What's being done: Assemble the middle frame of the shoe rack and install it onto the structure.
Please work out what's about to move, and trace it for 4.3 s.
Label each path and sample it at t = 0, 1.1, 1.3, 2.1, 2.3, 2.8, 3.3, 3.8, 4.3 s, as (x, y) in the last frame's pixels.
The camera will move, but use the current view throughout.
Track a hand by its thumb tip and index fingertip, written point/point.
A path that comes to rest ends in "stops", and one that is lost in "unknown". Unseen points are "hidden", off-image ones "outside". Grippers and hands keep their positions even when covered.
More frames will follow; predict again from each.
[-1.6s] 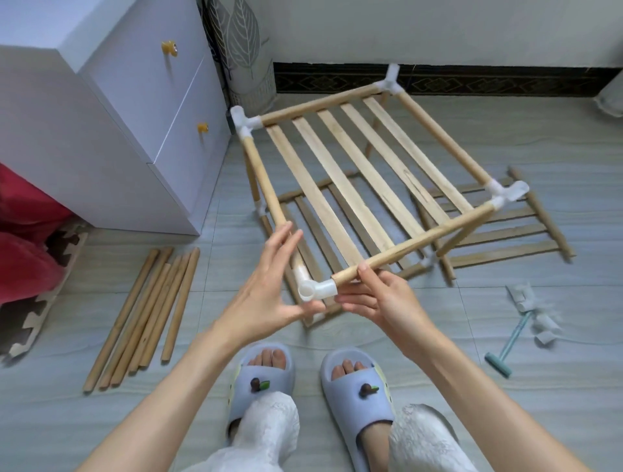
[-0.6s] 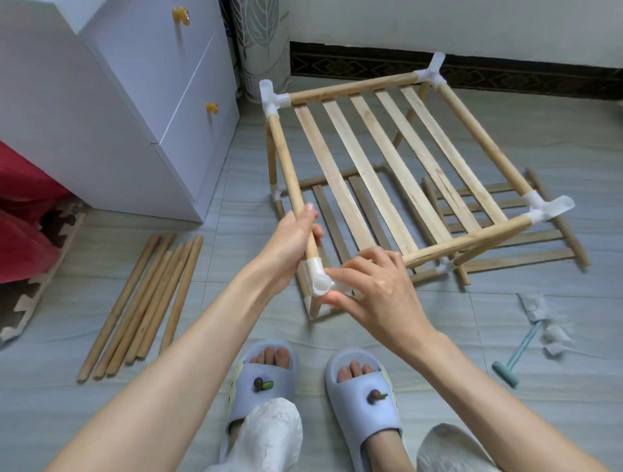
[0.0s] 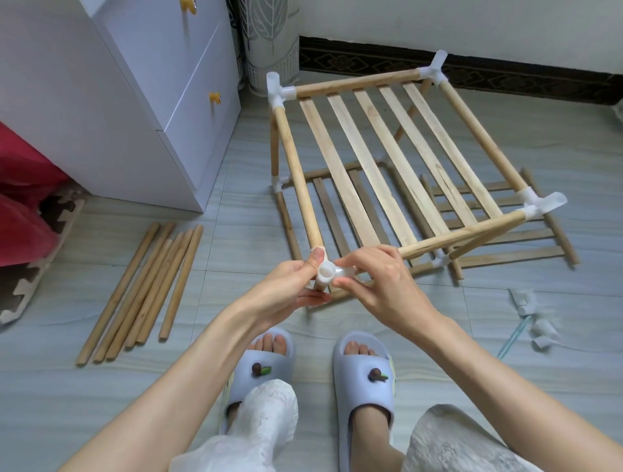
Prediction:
wooden shoe rack frame with white connectors: (391, 170) (410, 168) (406, 169) (412, 172) (406, 172) (406, 179) (410, 183) (418, 183) (424, 189)
left hand: (323, 247)/(341, 277) (354, 288)/(334, 262) (342, 275)/(319, 260) (322, 264)/(299, 214) (314, 266)/(291, 217) (308, 261)/(281, 220) (319, 263)/(292, 215) (300, 182)/(338, 223) (329, 192)/(369, 243)
right hand: (331, 277)/(337, 266) (370, 269)/(380, 256) (355, 265)/(368, 255) (340, 259)/(363, 257) (331, 262)/(341, 256) (329, 263)/(333, 259) (333, 264)/(341, 252) (396, 242)/(399, 267) (422, 237)/(413, 273)

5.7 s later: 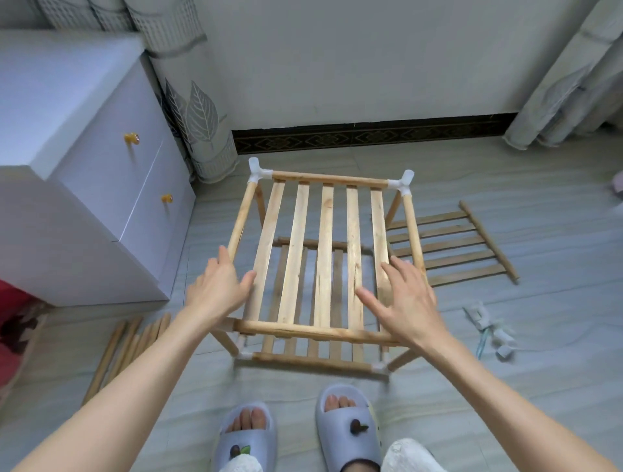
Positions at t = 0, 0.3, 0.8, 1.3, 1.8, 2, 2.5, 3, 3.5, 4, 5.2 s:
wooden shoe rack frame with white connectors: (324, 255) (325, 258) (325, 252) (324, 244) (318, 219) (317, 220) (323, 233) stops
short wooden rod: (163, 327) (163, 327) (163, 327) (163, 327) (163, 327) (163, 327) (163, 327) (163, 327) (163, 327) (131, 351) (428, 143)
short wooden rod: (136, 378) (136, 378) (136, 378) (136, 378) (136, 378) (136, 378) (136, 378) (136, 378) (136, 378) (159, 354) (201, 54)
short wooden rod: (124, 384) (124, 384) (124, 384) (124, 384) (124, 384) (124, 384) (124, 384) (124, 384) (124, 384) (152, 358) (164, 111)
short wooden rod: (109, 399) (109, 399) (109, 399) (109, 399) (109, 399) (109, 399) (109, 399) (109, 399) (109, 399) (148, 367) (140, 223)
left hand: (251, 268)/(223, 251) (274, 255)/(223, 230) (271, 248)/(229, 222) (291, 310)/(296, 301) (297, 279)/(304, 256) (292, 286)/(301, 257) (114, 406)/(124, 370) (120, 427)/(114, 397) (161, 402)/(125, 381) (165, 402)/(149, 389) (235, 175)/(227, 172)
right hand: (354, 291)/(383, 251) (367, 261)/(427, 238) (371, 252)/(417, 227) (353, 311)/(356, 308) (351, 277)/(343, 251) (346, 279)/(349, 254) (226, 344)/(203, 305) (198, 385)/(193, 363) (228, 421)/(214, 383) (182, 373)/(182, 381) (436, 110)/(391, 146)

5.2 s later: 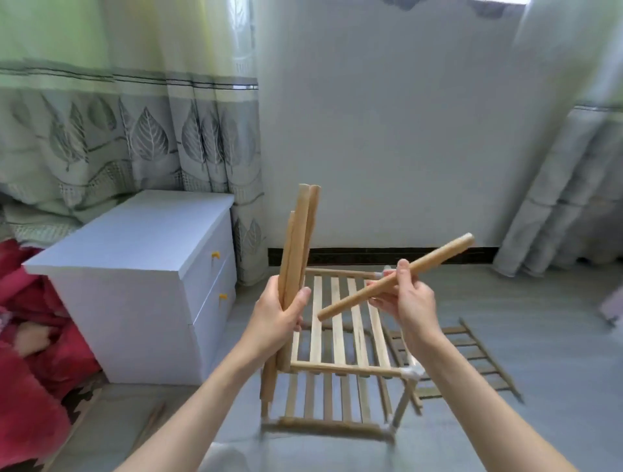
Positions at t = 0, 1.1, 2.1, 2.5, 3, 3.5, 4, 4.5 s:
short wooden rod: (396, 277) (454, 315) (446, 318) stops
short wooden rod: (307, 243) (367, 275) (377, 279) (363, 287) (312, 291) (294, 301) (261, 304) (262, 309)
short wooden rod: (294, 263) (357, 286) (367, 290) (349, 299) (280, 311) (229, 292) (223, 287) (205, 292)
short wooden rod: (279, 302) (345, 309) (353, 315) (333, 320) (261, 329) (212, 323) (205, 319) (188, 328)
left hand: (309, 286)/(304, 284) (360, 305)/(354, 301) (368, 313)/(363, 305) (355, 318)/(348, 314) (291, 319)/(279, 318) (232, 309)/(227, 308) (228, 305)/(220, 300) (212, 311)/(204, 316)
right hand: (399, 263)/(380, 276) (442, 313)/(443, 322) (433, 325)/(435, 325) (382, 298)/(372, 308) (308, 289)/(298, 293) (292, 297)/(295, 296) (256, 308)/(260, 304) (257, 312)/(263, 314)

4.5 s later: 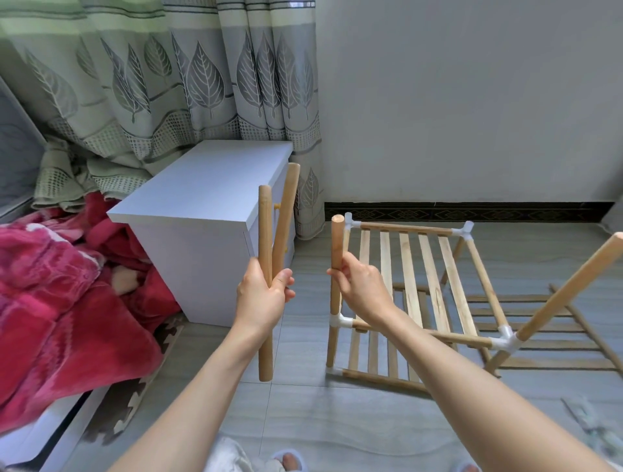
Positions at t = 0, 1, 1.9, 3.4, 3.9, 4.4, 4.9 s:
wooden shoe rack frame with white connectors: (411, 282) (416, 304) (400, 308) (400, 299) (409, 301) stops
short wooden rod: (569, 289) (571, 230) (452, 187) (345, 181) stops
short wooden rod: (337, 265) (525, 345) (572, 299) (497, 196) stops
short wooden rod: (280, 243) (364, 258) (397, 254) (387, 254) (418, 261) (609, 291) (604, 319)
short wooden rod: (265, 282) (340, 286) (364, 282) (352, 284) (382, 296) (429, 293) (443, 288)
left hand: (284, 264)/(277, 269) (365, 279)/(358, 276) (384, 282)/(387, 271) (374, 281)/(372, 279) (413, 290)/(410, 280) (459, 275)/(448, 275) (464, 265)/(468, 267)
right hand: (329, 268)/(334, 270) (487, 386)/(482, 383) (516, 352)/(514, 362) (501, 347)/(493, 341) (433, 254)/(425, 270) (613, 268)/(614, 278) (604, 306)/(608, 311)

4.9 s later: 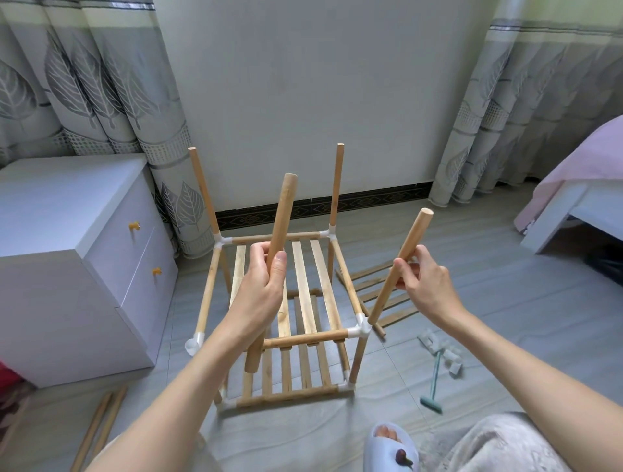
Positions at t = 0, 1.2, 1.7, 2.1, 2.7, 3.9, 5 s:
short wooden rod: (399, 268) (383, 271) (383, 274) (384, 279) stops
short wooden rod: (272, 272) (276, 274) (283, 275) (251, 271) (176, 261) (149, 295) (185, 280)
left hand: (285, 248)/(288, 250) (290, 253)/(294, 255) (293, 257)/(297, 259) (257, 262)/(260, 253) (187, 269)/(186, 252) (158, 271)/(154, 263) (156, 313)/(156, 297)
right hand: (394, 258)/(398, 261) (371, 270)/(378, 266) (374, 277)/(379, 271) (329, 313)/(331, 321) (192, 313)/(186, 308) (178, 337)/(183, 332) (185, 302)/(189, 302)

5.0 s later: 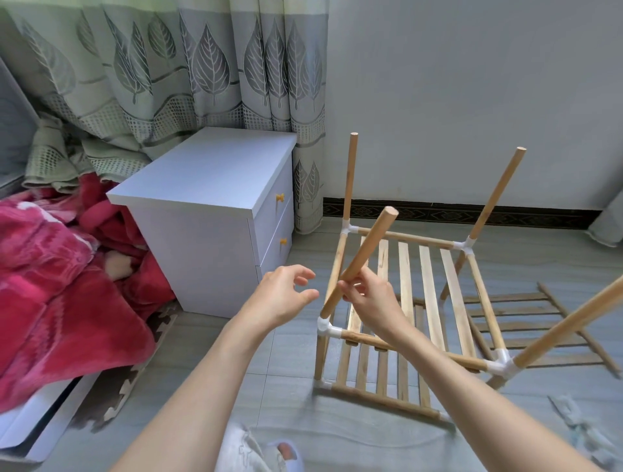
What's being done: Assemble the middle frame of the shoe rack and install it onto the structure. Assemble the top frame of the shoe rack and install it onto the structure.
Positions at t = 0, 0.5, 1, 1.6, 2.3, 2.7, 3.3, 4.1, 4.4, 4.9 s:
wooden shoe rack frame with white connectors: (407, 295) (407, 295) (407, 295) (409, 294) (394, 283) (385, 266) (369, 269) stops
short wooden rod: (356, 263) (327, 269) (340, 281) (350, 264) (350, 264) (350, 264) (350, 264) hidden hidden hidden
slatted wooden shelf panel: (533, 328) (533, 328) (533, 328) (533, 328) (533, 328) (533, 328) (533, 328) (533, 333) (530, 336) (563, 314)
left hand: (317, 285)/(314, 270) (302, 307)/(302, 289) (337, 347)/(334, 331) (332, 369)/(332, 354) (365, 378)/(375, 334) (367, 326)/(376, 294) (451, 417)/(455, 391) (426, 429)/(443, 397) (422, 422)/(444, 397) (466, 403)/(468, 389)
right hand: (338, 281)/(341, 283) (320, 293)/(320, 290) (330, 307)/(333, 303) (393, 357)/(394, 330) (441, 360)/(451, 319) (430, 332)/(430, 299) (540, 414)/(543, 412) (494, 375)/(496, 374) (489, 372)/(489, 367) (562, 326)/(569, 329)

